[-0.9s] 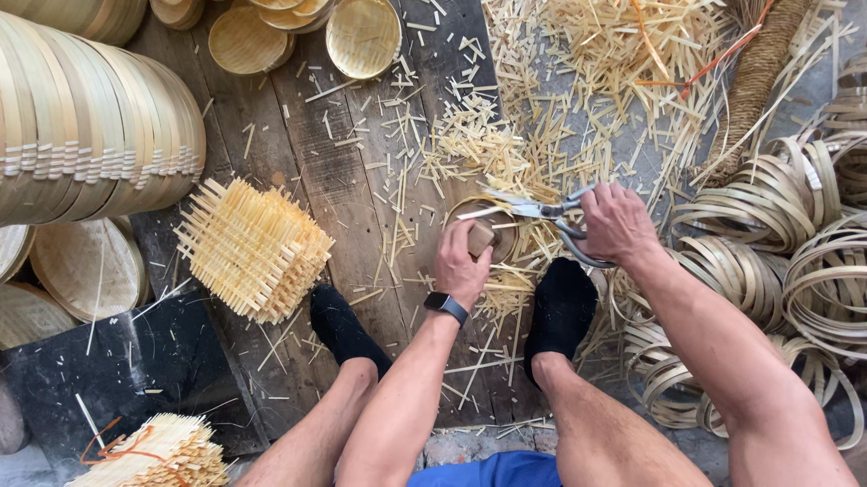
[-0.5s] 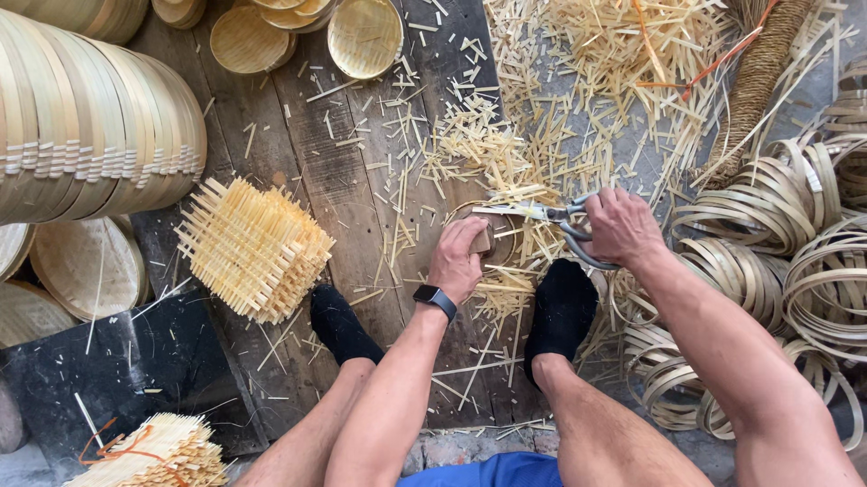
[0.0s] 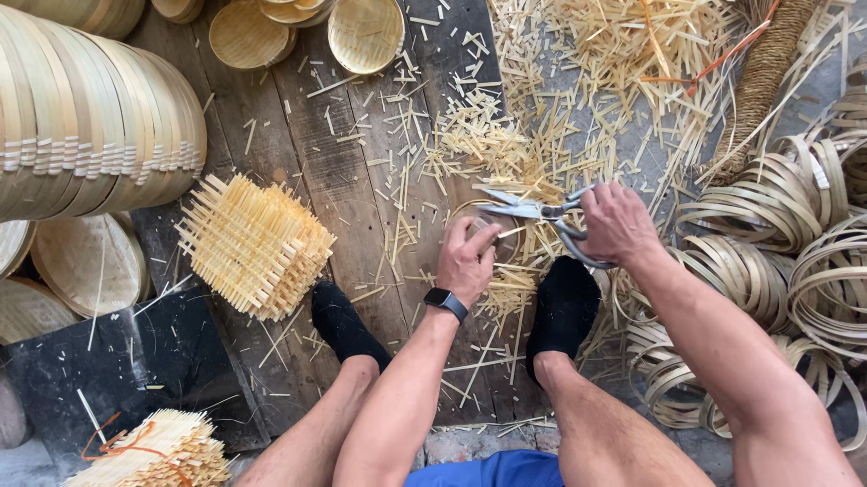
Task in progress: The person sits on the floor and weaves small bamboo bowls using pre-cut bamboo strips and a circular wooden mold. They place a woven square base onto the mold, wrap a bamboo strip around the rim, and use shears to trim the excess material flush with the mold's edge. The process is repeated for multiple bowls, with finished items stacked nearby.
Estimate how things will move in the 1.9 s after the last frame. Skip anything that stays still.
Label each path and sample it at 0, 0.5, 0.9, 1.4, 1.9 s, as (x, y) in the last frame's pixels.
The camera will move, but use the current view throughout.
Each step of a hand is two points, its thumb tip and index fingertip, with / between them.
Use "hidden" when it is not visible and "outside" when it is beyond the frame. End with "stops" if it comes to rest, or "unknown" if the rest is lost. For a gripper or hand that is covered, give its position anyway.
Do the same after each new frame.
metal shears: (555, 215) (573, 205) (603, 167) stops
round wooden mold with block handle: (481, 237) (484, 237) (490, 251) (490, 253) (481, 237)
bamboo rim ring: (482, 234) (482, 236) (492, 246) (491, 252) (483, 238)
left hand: (492, 250)/(499, 228) (482, 254)/(496, 238) (467, 230)/(465, 220) (467, 226)/(465, 218) (460, 255)/(465, 252)
right hand: (567, 230)/(595, 207) (595, 215)/(616, 215) (538, 229)/(545, 218) (516, 236)/(519, 237) (510, 244)/(512, 252)

